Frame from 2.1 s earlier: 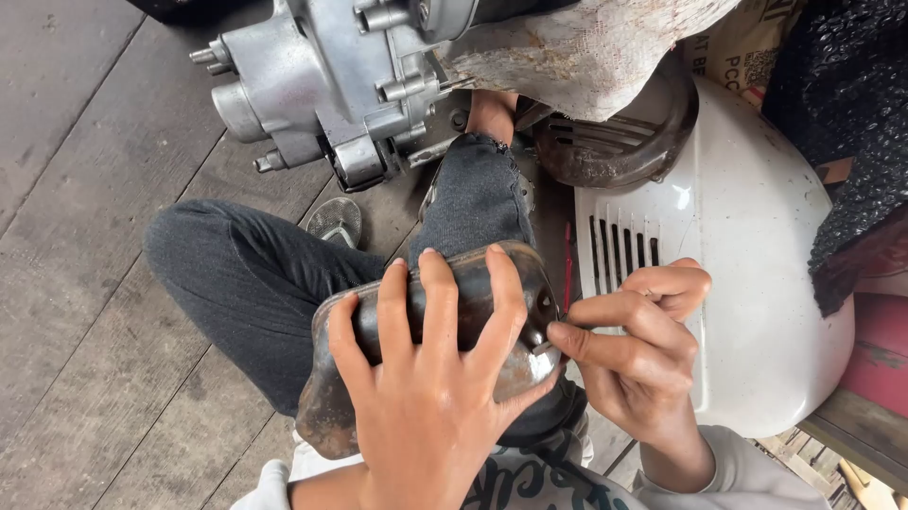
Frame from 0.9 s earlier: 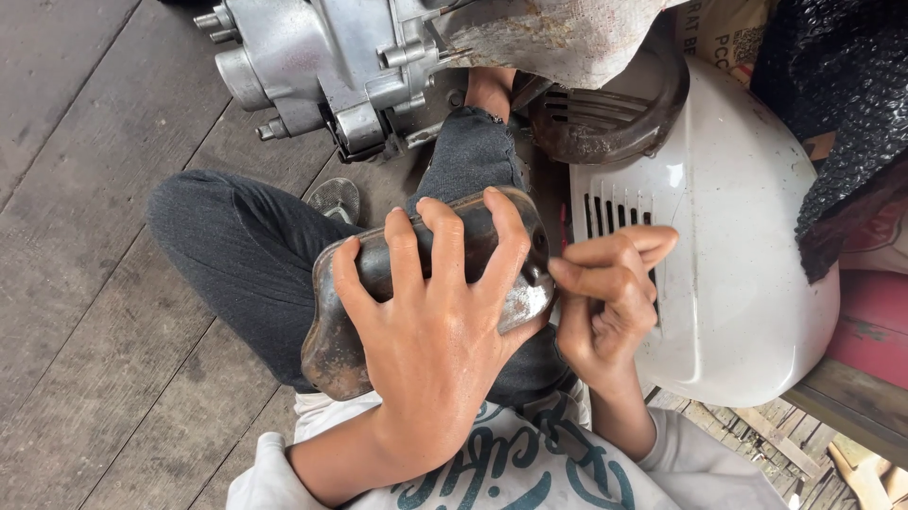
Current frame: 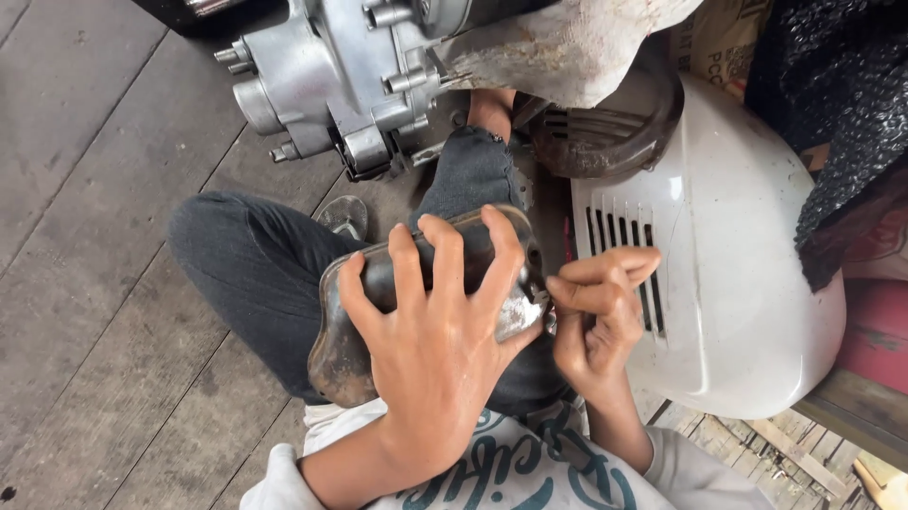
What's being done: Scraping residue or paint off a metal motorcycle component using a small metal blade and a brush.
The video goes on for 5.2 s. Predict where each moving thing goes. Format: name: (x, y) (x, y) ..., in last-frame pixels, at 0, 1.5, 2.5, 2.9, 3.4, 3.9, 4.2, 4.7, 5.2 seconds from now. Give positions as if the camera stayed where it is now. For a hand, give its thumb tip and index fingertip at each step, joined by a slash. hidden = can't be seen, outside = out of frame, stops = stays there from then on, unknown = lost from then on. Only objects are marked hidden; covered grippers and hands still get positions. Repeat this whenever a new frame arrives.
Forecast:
rusty metal cover: (428, 303) (428, 301) (434, 294) (449, 290) (448, 289) (450, 293) (448, 297) (440, 297) (437, 298)
left hand: (520, 313)/(490, 217) (510, 320)/(495, 214) (517, 311)/(499, 215) (529, 296)/(510, 213) (527, 298)/(508, 212) (525, 302)/(508, 219) (528, 303)/(508, 222) (520, 311)/(505, 217) (522, 319)/(506, 219)

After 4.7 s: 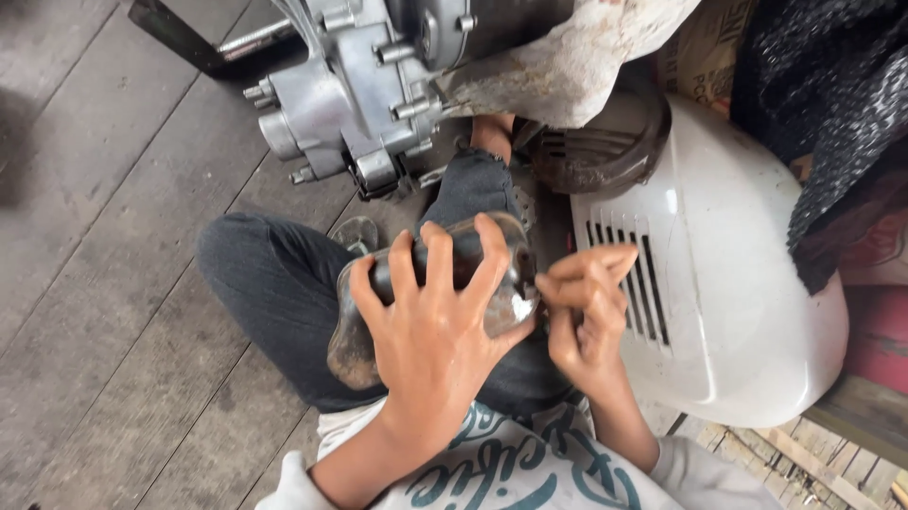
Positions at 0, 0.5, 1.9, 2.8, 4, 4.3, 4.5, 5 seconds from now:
rusty metal cover: (434, 297) (431, 298) (433, 301) (437, 310) (439, 309) (443, 309) (436, 316) (430, 321)
left hand: (510, 313)/(487, 223) (512, 319)/(487, 224) (512, 314)/(484, 226) (518, 314)/(481, 235) (520, 316)/(484, 238) (525, 324)/(486, 234) (530, 319)/(476, 238) (520, 329)/(471, 245)
right hand: (553, 299)/(544, 301) (549, 294)/(539, 302) (546, 285)/(540, 291) (541, 283)/(542, 297) (540, 275)/(543, 295) (551, 277)/(552, 293) (562, 298)/(556, 304) (561, 298)/(558, 307)

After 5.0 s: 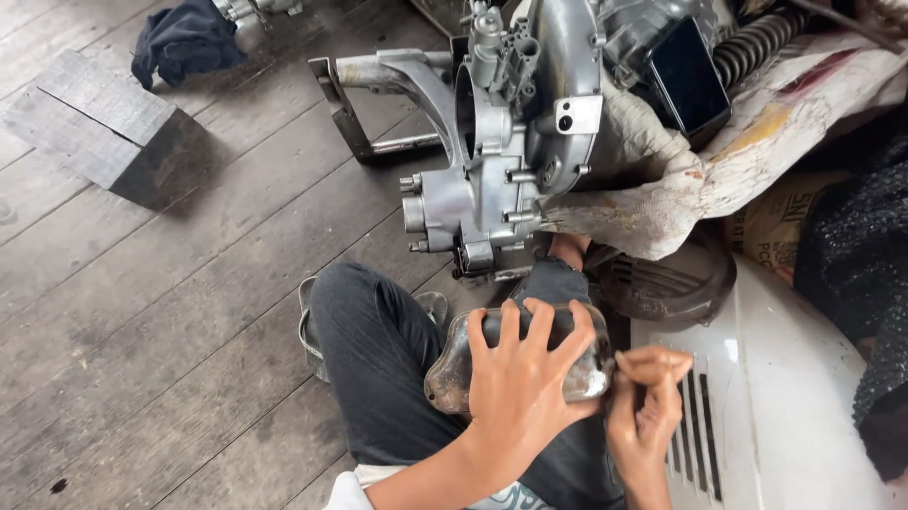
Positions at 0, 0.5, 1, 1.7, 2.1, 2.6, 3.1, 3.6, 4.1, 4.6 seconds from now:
rusty metal cover: (521, 357) (525, 352) (527, 345) (524, 346) (522, 351) (520, 351) (525, 350) (527, 348) (525, 352) (541, 368)
small metal blade: (611, 367) (609, 350) (606, 359) (601, 351) (600, 367) (598, 365) (604, 360) (601, 365) (603, 371) (709, 362)
left hand: (589, 388)/(575, 303) (584, 393)/(581, 300) (586, 374)/(582, 295) (584, 379)/(581, 300) (575, 378)/(582, 305) (576, 387)/(579, 305) (567, 358)/(574, 295) (569, 352)/(570, 293) (575, 366)/(572, 299) (644, 423)/(592, 318)
right hand: (622, 379)/(620, 384) (622, 365)/(621, 363) (616, 368)/(617, 368) (615, 361)/(613, 364) (614, 379)/(616, 383) (610, 374)/(607, 377) (615, 366)/(615, 376) (614, 374)/(611, 376) (614, 375)/(614, 386) (708, 364)/(730, 364)

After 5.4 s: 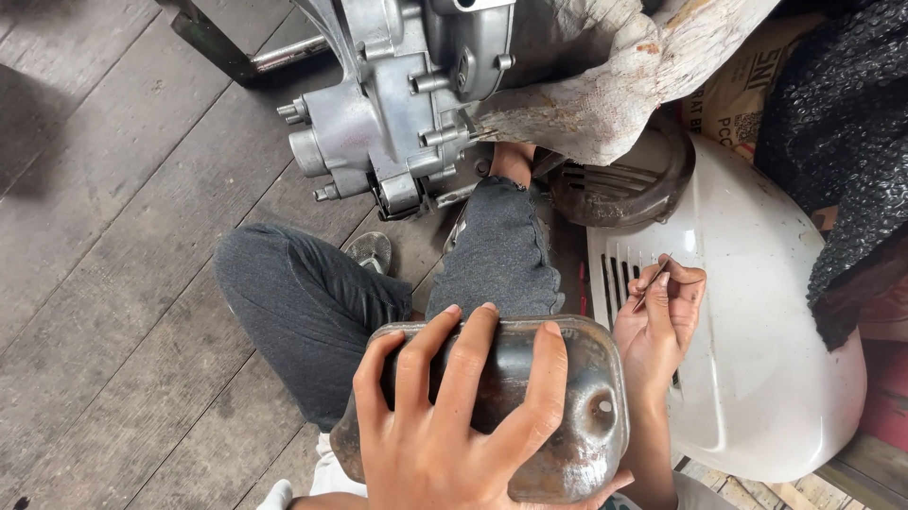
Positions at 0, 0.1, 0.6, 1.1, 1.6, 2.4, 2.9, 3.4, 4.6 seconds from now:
rusty metal cover: (484, 409) (483, 412) (479, 441) (474, 466) (472, 473) (470, 476) (471, 475) (473, 479) (506, 326)
left hand: (625, 452)/(568, 345) (626, 458)/(567, 348) (606, 451)/(559, 371) (522, 424)/(552, 395) (521, 431)/(552, 402) (519, 436)/(554, 411) (520, 439)/(555, 413) (530, 442)/(560, 417) (627, 359)/(573, 250)

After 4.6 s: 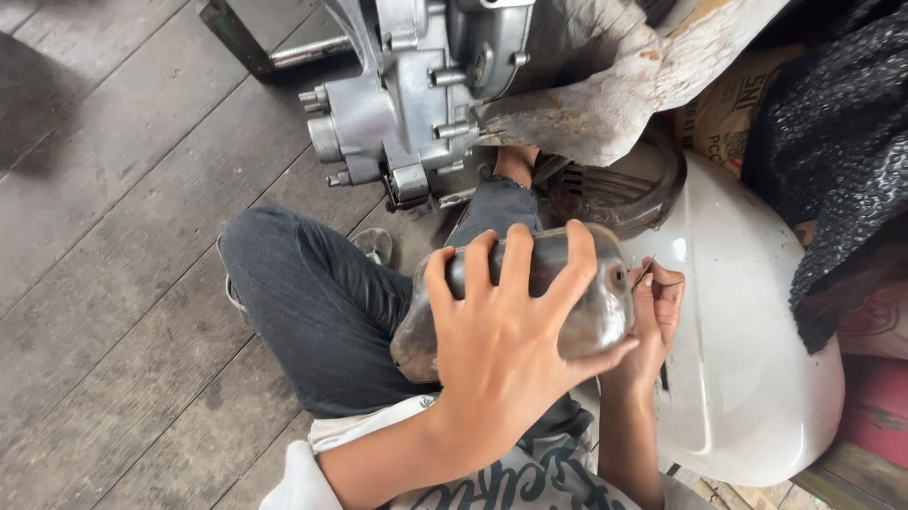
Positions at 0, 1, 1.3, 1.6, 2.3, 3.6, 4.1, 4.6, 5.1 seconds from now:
small metal blade: (641, 275) (628, 302) (601, 304) (577, 292) (566, 310) (571, 287) (571, 294) (577, 293) (579, 300)
left hand: (626, 336)/(580, 228) (556, 354)/(540, 256) (562, 367)/(512, 269) (557, 357)/(506, 260) (559, 330)/(517, 245) (557, 338)/(516, 246) (558, 336)/(518, 246) (558, 343)/(524, 251) (558, 344)/(523, 256)
right hand: (644, 284)/(650, 278) (632, 307)/(641, 305) (608, 309)/(619, 302) (583, 296)/(587, 293) (580, 319)/(581, 313) (584, 297)/(583, 290) (584, 307)/(583, 301) (591, 302)/(592, 297) (592, 309)/(594, 303)

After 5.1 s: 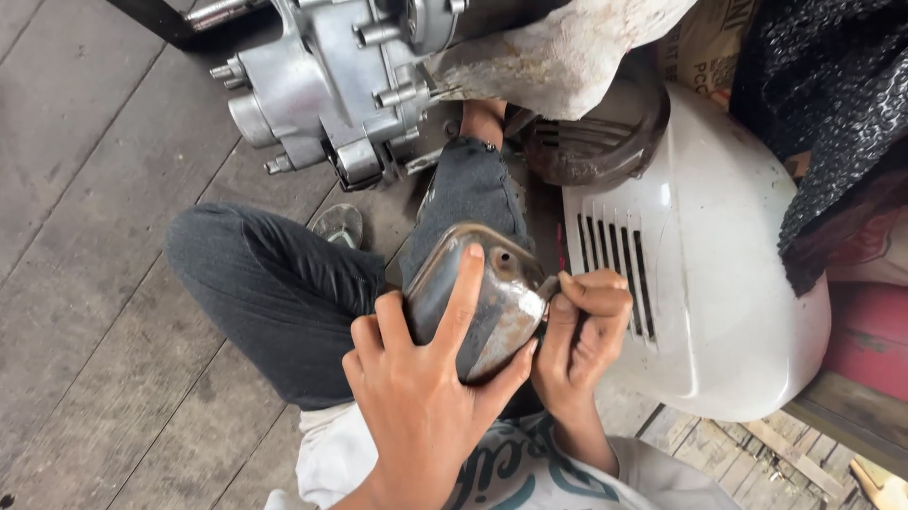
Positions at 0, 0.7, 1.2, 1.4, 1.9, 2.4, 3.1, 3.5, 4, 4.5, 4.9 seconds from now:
small metal blade: (549, 288) (541, 275) (537, 298) (538, 297) (540, 288) (603, 277) (596, 279) (532, 288) (543, 283) (536, 283) (530, 288)
left hand: (529, 342)/(479, 255) (527, 333)/(461, 248) (528, 327)/(458, 244) (526, 330)/(460, 245) (525, 336)/(457, 253) (528, 349)/(456, 261) (532, 361)/(460, 264) (533, 348)/(459, 255) (531, 345)/(478, 254) (524, 338)/(466, 246) (521, 335)/(459, 244)
right hand: (565, 295)/(565, 292) (558, 284)/(559, 278) (546, 307)/(553, 305) (549, 307)/(551, 300) (551, 302)/(553, 294) (604, 279)/(619, 277) (599, 280)/(613, 270) (541, 274)/(540, 280) (559, 278)/(556, 280) (547, 272)/(542, 282) (546, 279)/(535, 284)

